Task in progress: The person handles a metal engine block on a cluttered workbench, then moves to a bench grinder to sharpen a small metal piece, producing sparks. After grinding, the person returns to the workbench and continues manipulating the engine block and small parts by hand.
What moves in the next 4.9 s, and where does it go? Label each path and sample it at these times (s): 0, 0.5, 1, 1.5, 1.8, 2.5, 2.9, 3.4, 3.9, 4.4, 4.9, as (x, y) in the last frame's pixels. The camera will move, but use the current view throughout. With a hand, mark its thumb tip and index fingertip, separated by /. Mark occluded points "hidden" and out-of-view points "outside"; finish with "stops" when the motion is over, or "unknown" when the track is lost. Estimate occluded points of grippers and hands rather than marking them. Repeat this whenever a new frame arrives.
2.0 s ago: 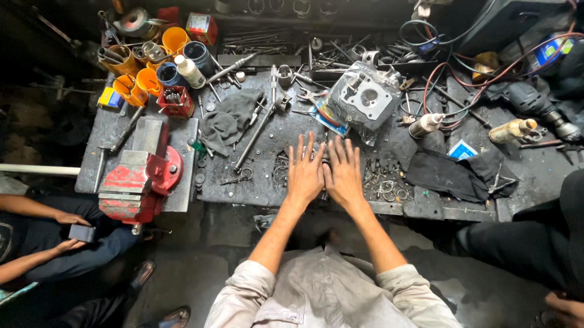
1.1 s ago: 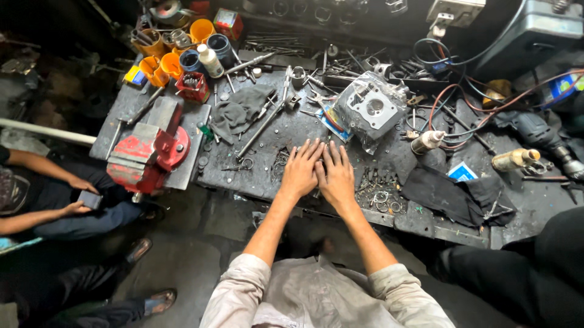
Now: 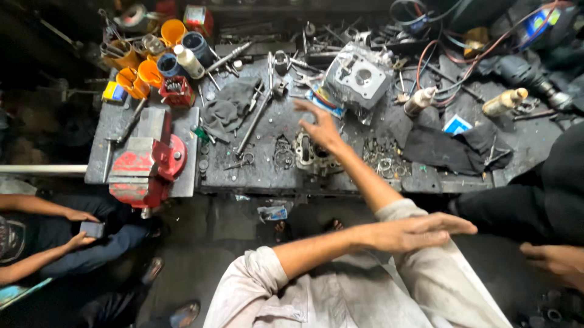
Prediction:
left hand: (443, 235)/(465, 226) (450, 277)/(475, 257) (395, 204)/(426, 189) (334, 127)/(325, 109) (329, 127)/(312, 99) (332, 124)/(316, 103) (321, 122)/(322, 110) (326, 129)/(329, 116) (325, 128)/(320, 117) (322, 129)/(318, 116) (323, 124)/(317, 115)
right hand: (301, 123)/(296, 101) (247, 250)/(208, 241) (286, 147)/(283, 124) (323, 134)/(324, 117) (326, 148)/(314, 107) (345, 176)/(319, 172) (325, 128)/(324, 121) (329, 129)/(331, 120) (329, 136)/(332, 117) (325, 140)/(328, 121) (325, 135)/(326, 115)

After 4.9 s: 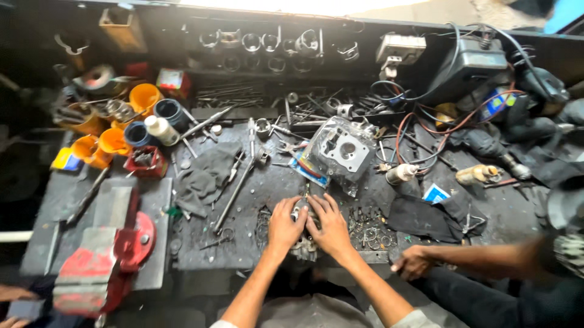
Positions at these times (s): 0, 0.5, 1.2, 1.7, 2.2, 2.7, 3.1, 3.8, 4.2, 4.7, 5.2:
metal engine cylinder head: (303, 230) (303, 230) (310, 234) (310, 233) (311, 233) (312, 233) (313, 233) (309, 232) (317, 231) stops
left hand: (305, 208)/(299, 197) (307, 209)/(301, 198) (292, 205)/(294, 199) (292, 205)/(291, 198) (294, 206)/(294, 203) (293, 205)/(295, 203) (290, 208)/(290, 204) (294, 247)/(277, 235) (294, 210)/(290, 205) (283, 223)/(281, 213) (278, 250)/(275, 237)
right hand: (307, 220)/(309, 198) (310, 222)/(314, 201) (325, 211)/(320, 209) (329, 211)/(333, 206) (334, 230)/(330, 229) (332, 229)/(331, 228) (334, 229)/(324, 230) (336, 228)/(327, 235) (326, 250)/(315, 265) (379, 207)/(375, 214) (380, 144)/(387, 132)

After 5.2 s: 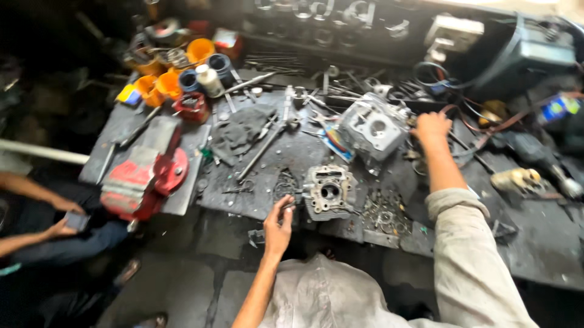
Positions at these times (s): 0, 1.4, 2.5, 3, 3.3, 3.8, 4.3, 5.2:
small thin metal scraper blade: hidden (467, 96) (509, 116) (517, 84) (509, 121) (456, 187) (400, 255) outside
left hand: (288, 209)/(288, 197) (274, 207)/(276, 201) (257, 186)/(252, 174) (236, 204)/(227, 192) (246, 192)/(240, 179) (280, 184)/(283, 176) (381, 252)/(387, 241) outside
right hand: (411, 132)/(422, 122) (471, 113)/(473, 111) (508, 114)/(506, 121) (515, 75)/(512, 85) (508, 116)/(504, 124) (473, 214)/(467, 214) (400, 255)/(396, 255) outside

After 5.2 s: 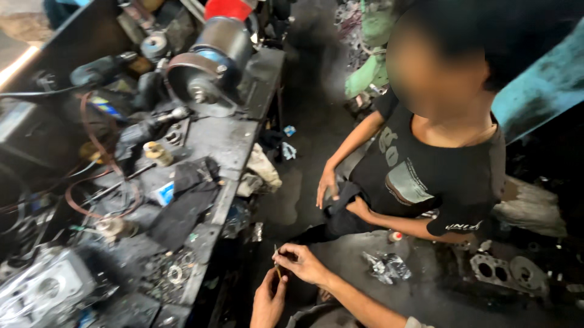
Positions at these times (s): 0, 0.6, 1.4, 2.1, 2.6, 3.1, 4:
small thin metal scraper blade: (277, 265) (325, 201) (314, 124) (331, 64) (339, 31) (320, 27) (311, 0)
left hand: (285, 277)/(283, 269) (329, 212)/(328, 209) (314, 128)/(315, 131) (333, 64)/(331, 67) (343, 28)/(340, 32) (324, 27)/(325, 34) outside
right hand: (276, 258)/(275, 260) (329, 194)/(322, 197) (318, 123)/(311, 123) (335, 65)/(330, 66) (339, 30)/(335, 28) (306, 3)/(300, 4) (312, 3)/(311, 15)

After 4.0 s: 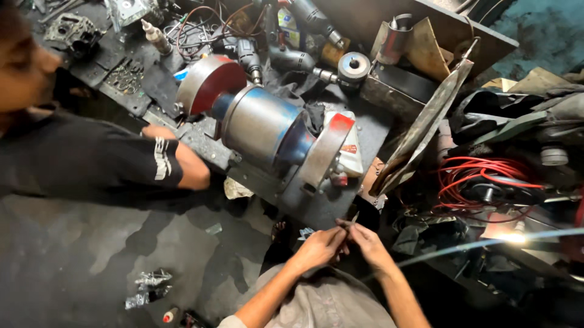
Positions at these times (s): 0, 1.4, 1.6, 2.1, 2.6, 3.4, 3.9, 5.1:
small thin metal scraper blade: (351, 224) (376, 104) (329, 77) hidden hidden (250, 182) (245, 191) (250, 198)
dark grey rag: (306, 98) (306, 98) (303, 94) (292, 79) (273, 54) (238, 177) (207, 170) (202, 194)
left hand: (344, 235)/(345, 242) (284, 233)/(281, 225) (275, 222)/(274, 215) (248, 211)/(250, 203) (244, 186)/(237, 157) (231, 186)/(234, 178) (168, 192)/(179, 177) (145, 231)/(143, 210)
right hand: (351, 226)/(340, 223) (363, 104)/(367, 96) (323, 86)/(323, 80) (290, 59)/(286, 41) (338, 48)/(331, 32) (247, 185)/(252, 181) (251, 186)/(252, 195) (249, 193)/(249, 197)

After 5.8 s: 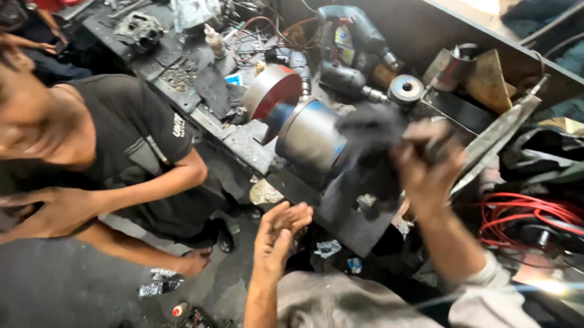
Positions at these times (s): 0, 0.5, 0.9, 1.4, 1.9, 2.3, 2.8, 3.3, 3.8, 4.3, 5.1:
small thin metal scraper blade: (438, 144) (482, 135) (424, 206) (404, 237) (355, 224) (341, 211) (342, 204) (340, 203) (339, 202) (346, 207) (345, 203)
dark grey rag: (367, 159) (365, 85) stops
left hand: (287, 232)/(286, 208) (305, 239)/(313, 234) (360, 238)/(365, 236) (403, 262)/(402, 247) (355, 234)/(350, 230) (337, 218)/(340, 208) (339, 214)/(341, 201) (339, 214)/(341, 201) (340, 213)/(341, 200) (344, 219)/(347, 208) (343, 216)/(344, 205)
right hand: (401, 138)/(409, 137) (505, 122)/(479, 113) (438, 201)/(421, 199) (406, 238)/(405, 236) (363, 218)/(363, 216) (349, 209)/(351, 206) (348, 202)/(350, 199) (348, 201)/(348, 198) (348, 201)/(349, 199) (355, 205)/(357, 202) (353, 201)/(352, 199)

